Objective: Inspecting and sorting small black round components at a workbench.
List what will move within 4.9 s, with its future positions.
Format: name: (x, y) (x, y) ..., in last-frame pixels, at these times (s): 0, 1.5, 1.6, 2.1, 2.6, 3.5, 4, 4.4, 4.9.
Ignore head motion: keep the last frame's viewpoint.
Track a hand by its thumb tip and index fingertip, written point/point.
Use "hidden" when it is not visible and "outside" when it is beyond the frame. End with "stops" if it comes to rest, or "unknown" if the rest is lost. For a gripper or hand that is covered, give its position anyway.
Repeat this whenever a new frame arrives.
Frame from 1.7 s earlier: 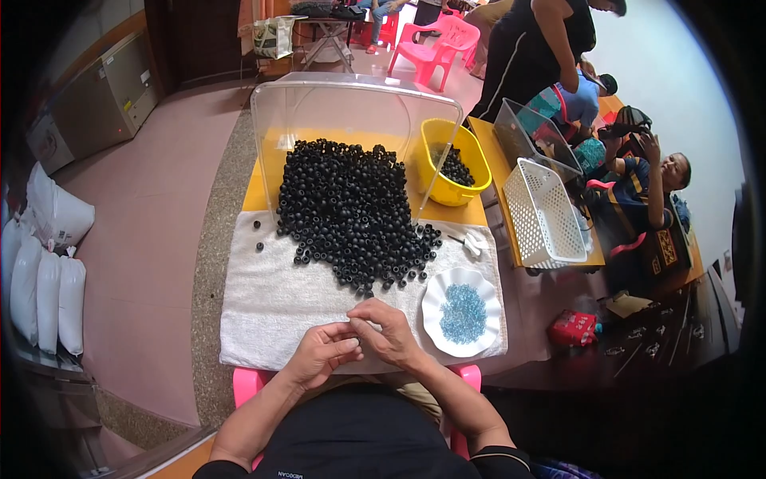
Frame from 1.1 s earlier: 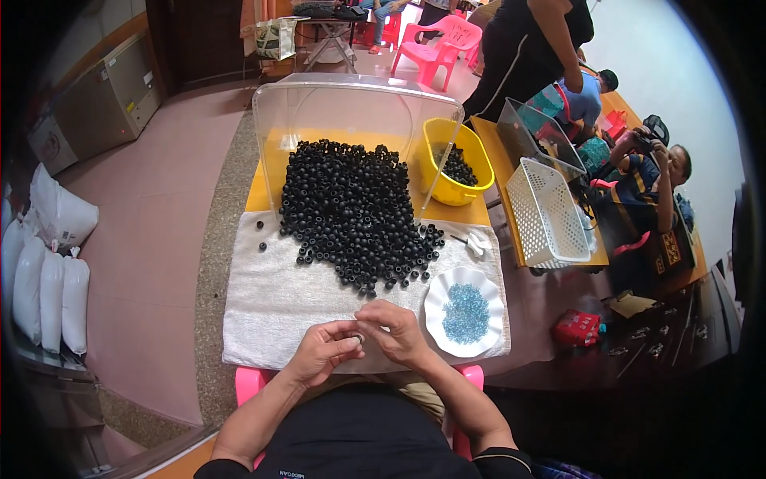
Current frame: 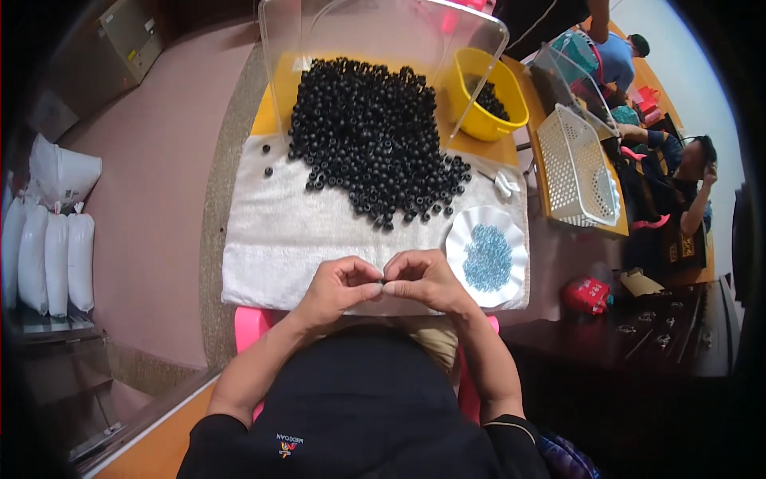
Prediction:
small black round component: (383, 281) (388, 273) (389, 273) (394, 272) (391, 267) hidden hidden hidden hidden
left hand: (377, 288)/(379, 278) (383, 281)/(384, 274) (384, 280)/(385, 273) (388, 277)/(387, 271) (389, 273)/(390, 268) (390, 285)/(392, 276) (393, 286)/(396, 277) unknown
right hand: (388, 290)/(390, 284) (399, 282)/(396, 269) (399, 283)/(397, 269) (394, 282)/(402, 264) (392, 278)/(400, 264) (500, 141)/(502, 139) (435, 225)/(437, 211) (430, 236)/(430, 221) (422, 234)/(422, 219)

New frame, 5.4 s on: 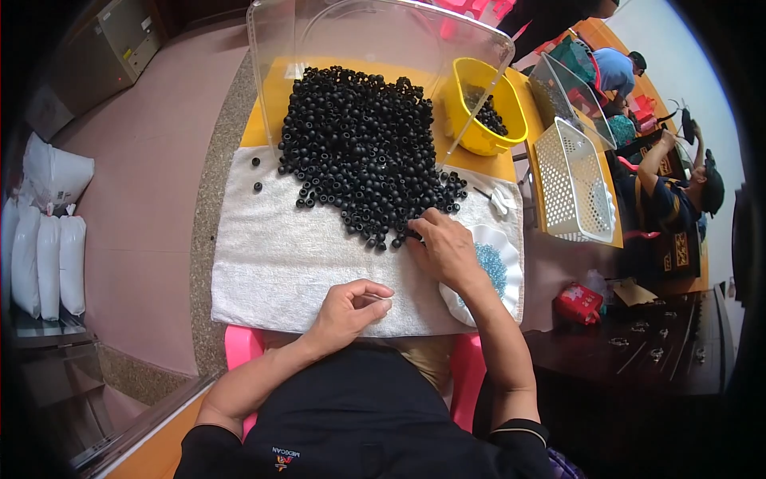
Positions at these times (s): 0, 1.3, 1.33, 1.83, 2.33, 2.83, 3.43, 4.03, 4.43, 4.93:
left hand: (386, 306)/(390, 297) (376, 287)/(380, 279) (375, 287)/(380, 281) (376, 298)/(378, 291) (380, 300)/(383, 292) unknown
right hand: (416, 240)/(417, 224) (393, 295)/(391, 283) (391, 297)/(391, 284) (385, 307)/(385, 291) (472, 296)/(471, 287) (463, 275)/(460, 268) stops

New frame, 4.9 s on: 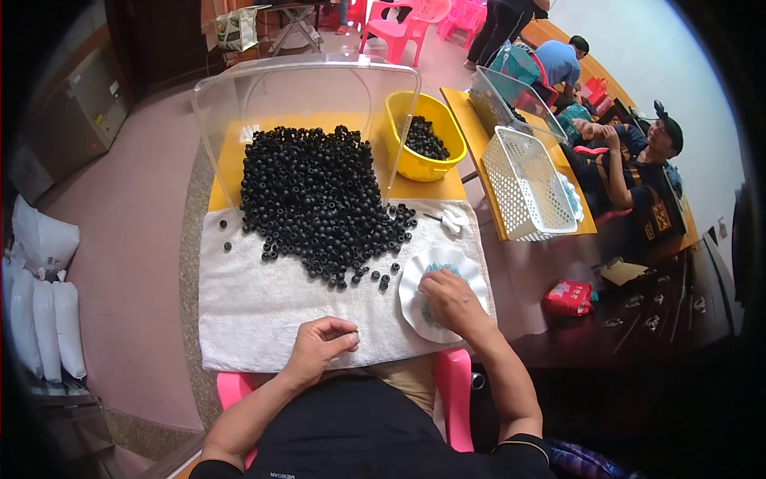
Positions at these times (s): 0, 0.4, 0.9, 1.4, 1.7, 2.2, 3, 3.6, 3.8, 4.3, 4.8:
small black round component: (357, 333) (361, 328) (381, 329) (376, 333) (375, 334) (373, 334) (363, 326) stops
tiny translucent blue insert: hidden (424, 282) (382, 326) hidden hidden hidden hidden hidden hidden hidden hidden
left hand: (353, 337)/(354, 331) (359, 334)/(360, 327) (373, 331)/(376, 325) (372, 338)/(375, 333) (369, 337)/(372, 331) (366, 335)/(368, 331) (357, 326)/(354, 325) (358, 326)/(353, 324) (357, 325)/(358, 319) (357, 325)/(365, 310) (359, 330)/(366, 313)
right hand: (430, 295)/(426, 292) (429, 287)/(428, 282) (391, 328)/(389, 322) (383, 334)/(379, 330) (381, 333)/(378, 331) (376, 337)/(373, 337) (372, 323)/(370, 316) (373, 275)/(367, 266) (371, 276)/(365, 268) (361, 306)/(358, 297) (362, 308)/(356, 302)

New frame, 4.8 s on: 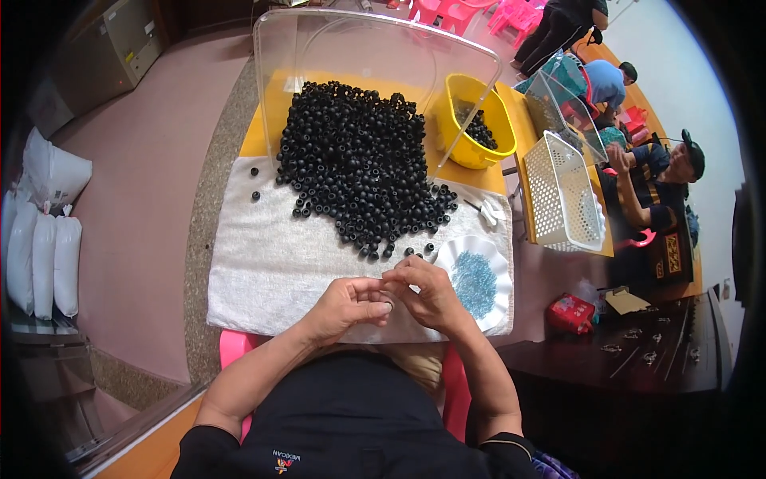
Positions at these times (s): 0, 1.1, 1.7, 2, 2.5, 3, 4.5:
right hand: (392, 285)/(388, 278) (392, 283)/(389, 275) (391, 292)/(393, 288) (391, 298)/(391, 293) (393, 304)/(390, 297) (393, 305)/(392, 299) (399, 304)/(399, 295)

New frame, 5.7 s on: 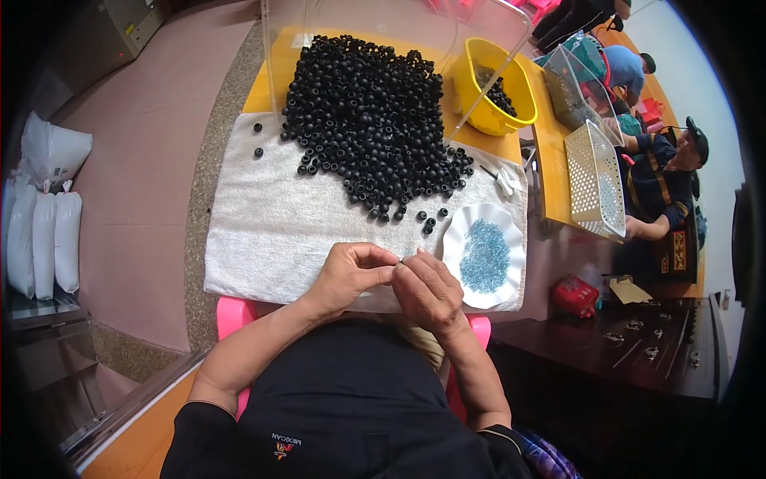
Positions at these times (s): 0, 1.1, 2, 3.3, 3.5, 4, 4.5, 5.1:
small black round component: hidden hidden hidden (396, 260) (396, 262) (397, 268) (397, 273) (394, 276)
right hand: (402, 274)/(402, 267) (400, 280)/(404, 267) (505, 171)/(517, 162) (394, 268)/(397, 249) (393, 269)/(395, 254) (400, 276)/(403, 265) (470, 257)/(471, 247) (462, 257)/(463, 260)

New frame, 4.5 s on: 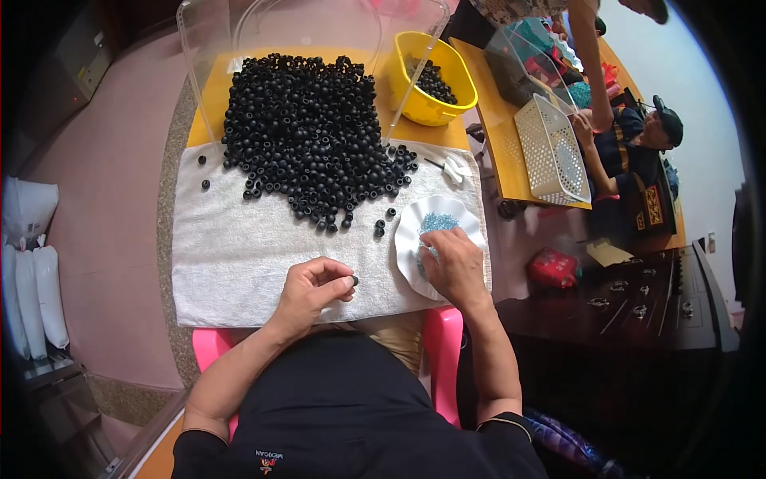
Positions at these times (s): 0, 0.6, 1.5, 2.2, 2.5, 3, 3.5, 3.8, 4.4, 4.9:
small black round component: (354, 280) (352, 283) (350, 284) (363, 294) (361, 300) (359, 280) (350, 270) (349, 269) (352, 275) (354, 277)
tiny translucent blue insert: hidden hidden (419, 239) (365, 292) hidden hidden hidden hidden hidden hidden
left hand: (348, 281)/(350, 276) (346, 283)/(347, 279) (344, 284)/(345, 278) (355, 295)/(360, 290) (356, 298)/(357, 294) (352, 281)/(354, 280) (343, 268)/(345, 265) (342, 267)/(344, 265) (346, 274)/(349, 271) (348, 276)/(350, 273)
right hand: (427, 251)/(426, 241) (420, 252)/(422, 255) (426, 255)/(425, 244) (371, 299)/(367, 291) (369, 303)/(365, 299) (364, 291)/(361, 276) (378, 220)/(374, 197) (373, 216)/(371, 197) (366, 219)/(367, 203) (364, 216)/(369, 206)

